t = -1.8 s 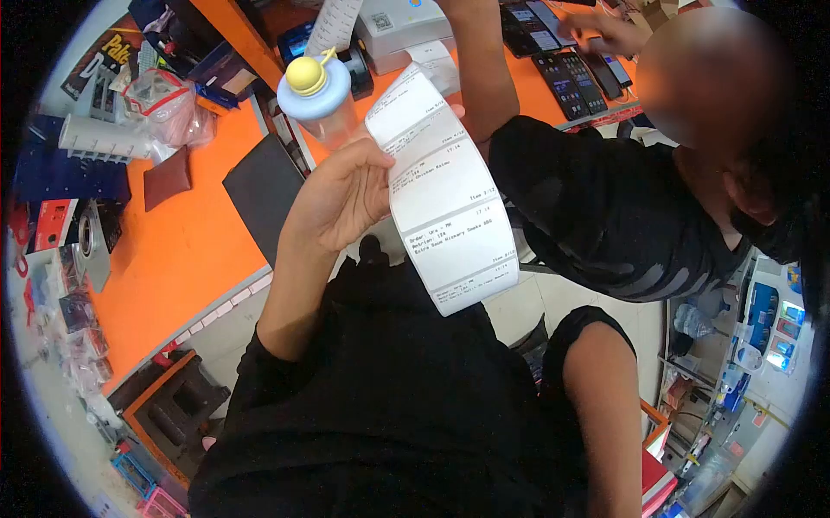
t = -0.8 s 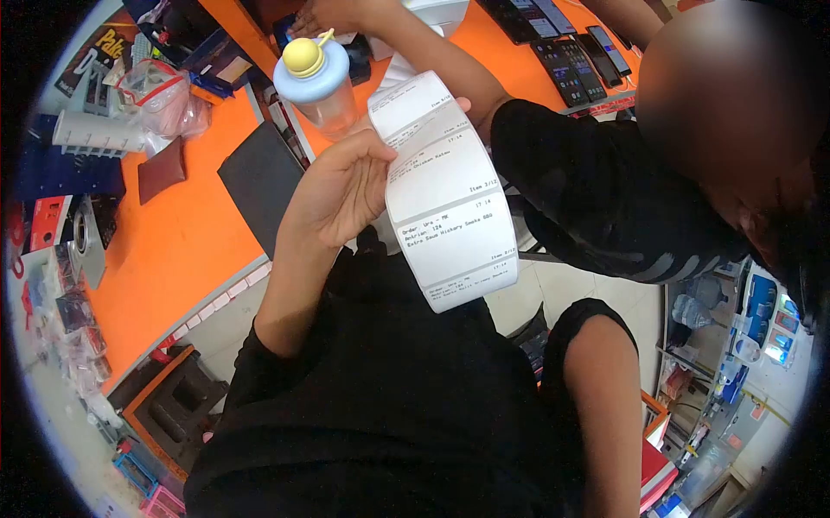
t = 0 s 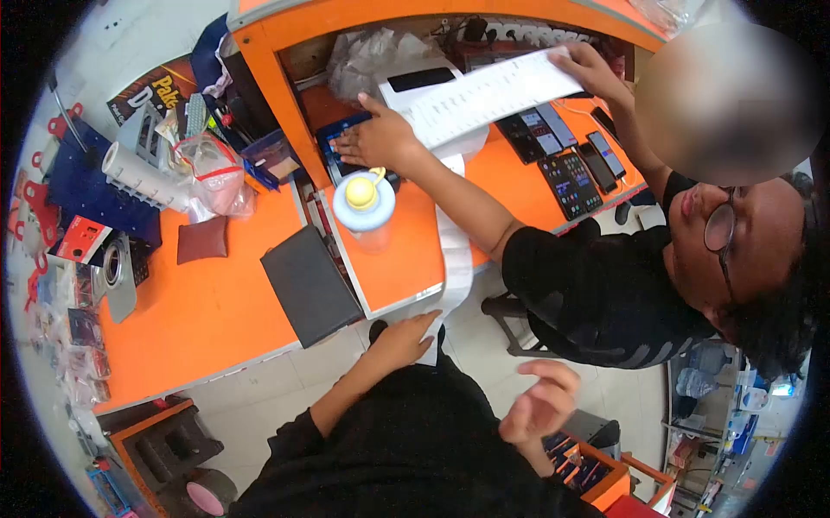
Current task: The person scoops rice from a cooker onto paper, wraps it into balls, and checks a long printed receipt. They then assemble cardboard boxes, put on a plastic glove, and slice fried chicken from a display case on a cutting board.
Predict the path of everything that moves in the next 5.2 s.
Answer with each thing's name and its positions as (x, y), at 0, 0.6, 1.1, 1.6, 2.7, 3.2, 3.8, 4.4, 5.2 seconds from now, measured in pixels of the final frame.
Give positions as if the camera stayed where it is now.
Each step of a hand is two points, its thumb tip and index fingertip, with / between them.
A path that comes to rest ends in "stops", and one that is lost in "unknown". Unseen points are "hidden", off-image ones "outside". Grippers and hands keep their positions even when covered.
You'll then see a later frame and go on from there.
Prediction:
strip of white order labels: (455, 259) (467, 229) (458, 232) (475, 260) (470, 315) (469, 258) (443, 157) (426, 108) (437, 58)
left hand: (431, 340)/(437, 312) (418, 349)/(422, 318) (419, 353)/(423, 324) (462, 173)/(464, 145) (453, 280)/(455, 296) (455, 180)/(468, 163) outside outside outside
right hand: (514, 397)/(532, 383) (461, 300)/(495, 275) (463, 288)/(466, 282) (486, 305)/(482, 302) (488, 325)/(484, 325) (480, 347)/(491, 328) (469, 343)/(464, 324) (451, 302)/(444, 298) (432, 250)/(442, 241)

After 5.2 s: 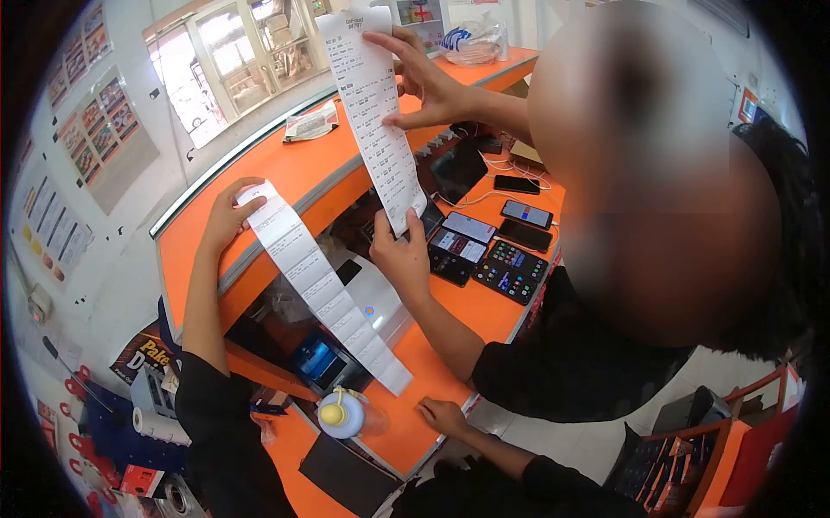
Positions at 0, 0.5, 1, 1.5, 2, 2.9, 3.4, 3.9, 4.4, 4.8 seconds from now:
strip of white order labels: (320, 287) (305, 267) (271, 294) (104, 492) hidden hidden hidden hidden hidden hidden
long printed receipt: (376, 119) (376, 119) (402, 216) (281, 242) hidden hidden hidden hidden hidden hidden
left hand: (264, 198)/(262, 181) (264, 200)/(263, 188) (204, 203)/(214, 174) unknown
right hand: (414, 415)/(420, 402) (397, 380)/(442, 341) (381, 216)/(378, 203) (195, 351)/(195, 282) unknown

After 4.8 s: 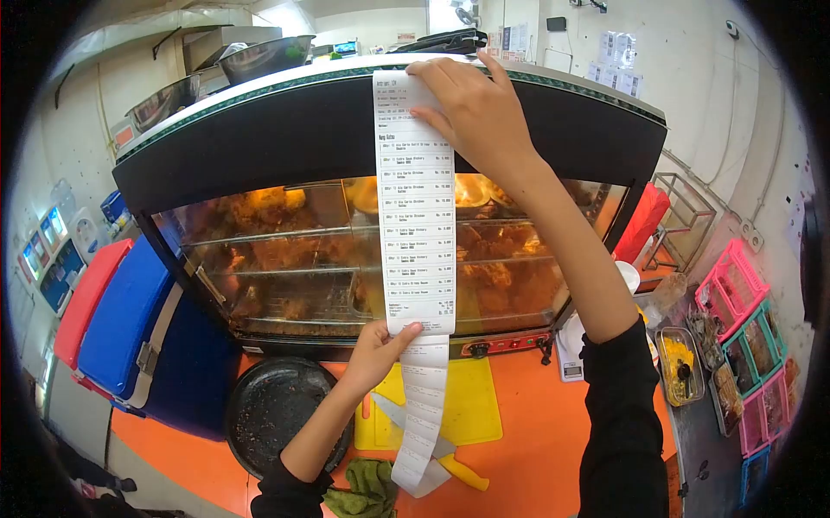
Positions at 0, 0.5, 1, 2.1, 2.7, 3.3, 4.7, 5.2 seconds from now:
strip of white order labels: (423, 417) (422, 408) (443, 410) (586, 362) (616, 348) (616, 354) (581, 458) (634, 398)
long printed receipt: (416, 201) (417, 193) (456, 197) (611, 193) (626, 195) (633, 183) (637, 160) (637, 160)
left hand: (418, 327)/(426, 324) (412, 306)/(423, 314) (439, 301)/(450, 312) (602, 265)/(599, 278) (616, 265)/(615, 276) (614, 297)/(615, 303) (548, 415)/(531, 386) (619, 388)/(609, 357)
right hand: (425, 100)/(417, 72) (430, 97)/(421, 74) (483, 90)/(471, 78) (629, 135)/(628, 110) (641, 133)/(640, 114) (643, 139)/(636, 110) (595, 508)/(593, 498) (655, 431)/(652, 430)

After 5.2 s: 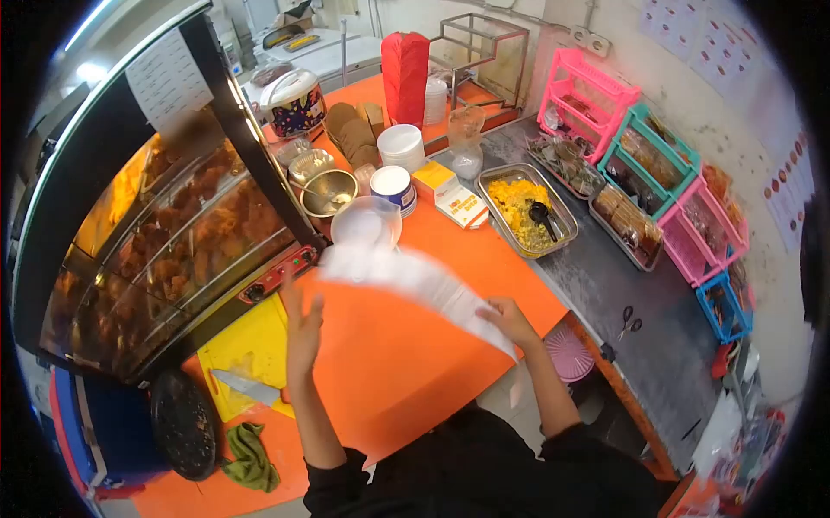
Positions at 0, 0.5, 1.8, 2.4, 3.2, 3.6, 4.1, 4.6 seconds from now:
strip of white order labels: (421, 282) (470, 287) (476, 254) (488, 270) stops
long printed receipt: (169, 80) (169, 80) (169, 80) (169, 84) (179, 96) (180, 100) (184, 104) (186, 106)
left hand: (321, 298)/(293, 267) (343, 369)/(323, 355) (289, 374)/(273, 359) (190, 118)/(133, 118) (196, 158)/(161, 149) (198, 165)/(163, 154) (205, 172)/(172, 161) (211, 178)/(178, 167)
right hand: (475, 315)/(476, 313) (470, 288)/(462, 261) (440, 249)/(451, 223) (446, 330)/(450, 303) (441, 329)/(444, 306) stops

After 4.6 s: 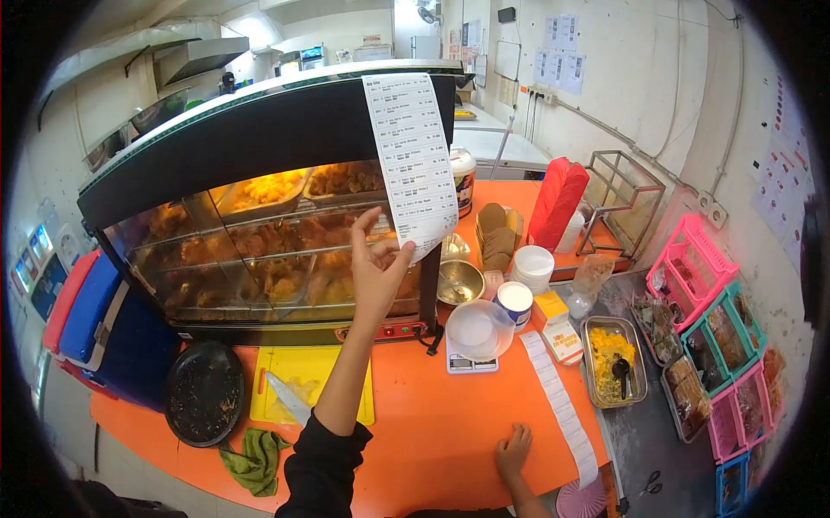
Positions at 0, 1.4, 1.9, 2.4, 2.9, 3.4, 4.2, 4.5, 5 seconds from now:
long printed receipt: (412, 161) (409, 161) (403, 138) stops
cardboard takeaway box: hidden hidden hidden hidden hidden (567, 314) (514, 417) (481, 428) (471, 410)
cardboard takeaway box: (558, 328) (558, 328) (558, 328) (558, 328) (561, 321) (568, 310) (510, 412) (477, 423) (465, 404)
left hand: (411, 243)/(378, 210) (404, 251)/(375, 221) (402, 314)/(386, 287) unknown

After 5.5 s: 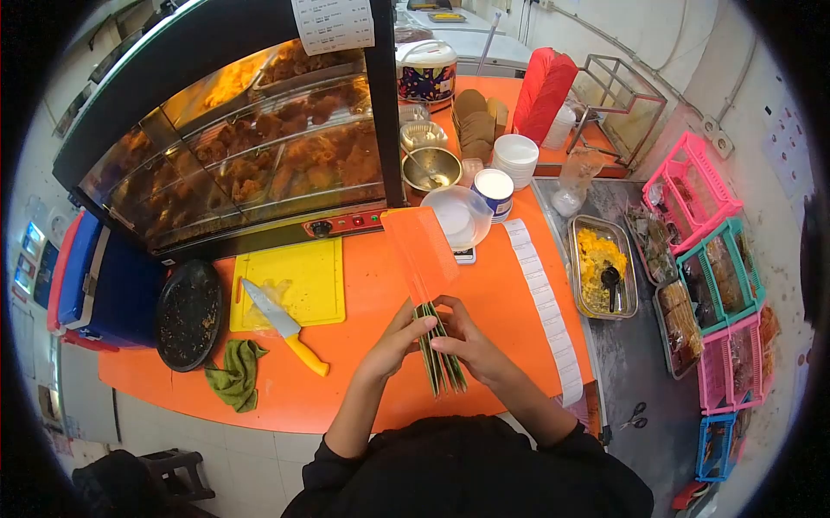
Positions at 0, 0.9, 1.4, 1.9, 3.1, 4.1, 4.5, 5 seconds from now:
cardboard takeaway box: (432, 295) (422, 340) (463, 315) (487, 322) stops
cardboard takeaway box: (424, 287) (389, 321) (321, 351) (344, 348) (372, 350) (351, 340) (334, 318) (334, 318)
cardboard takeaway box: hidden hidden hidden hidden (387, 338) (404, 304) (397, 302) (399, 263)
cardboard takeaway box: hidden hidden hidden hidden (384, 344) (395, 309) (382, 315) (337, 358)
left hand: (429, 318)/(435, 298) (408, 344)/(409, 328) (333, 353)/(340, 342) (333, 334)/(347, 324) (372, 364)/(389, 345) (353, 362)/(333, 345) (382, 355)/(368, 329) (320, 373)/(337, 356)
right hand: (431, 341)/(432, 300) (425, 356)/(425, 334) (482, 291)/(468, 288) (396, 333)/(385, 310) (413, 360)/(416, 351) (438, 319)/(441, 316) (441, 311)/(445, 309) (420, 285)/(424, 285)

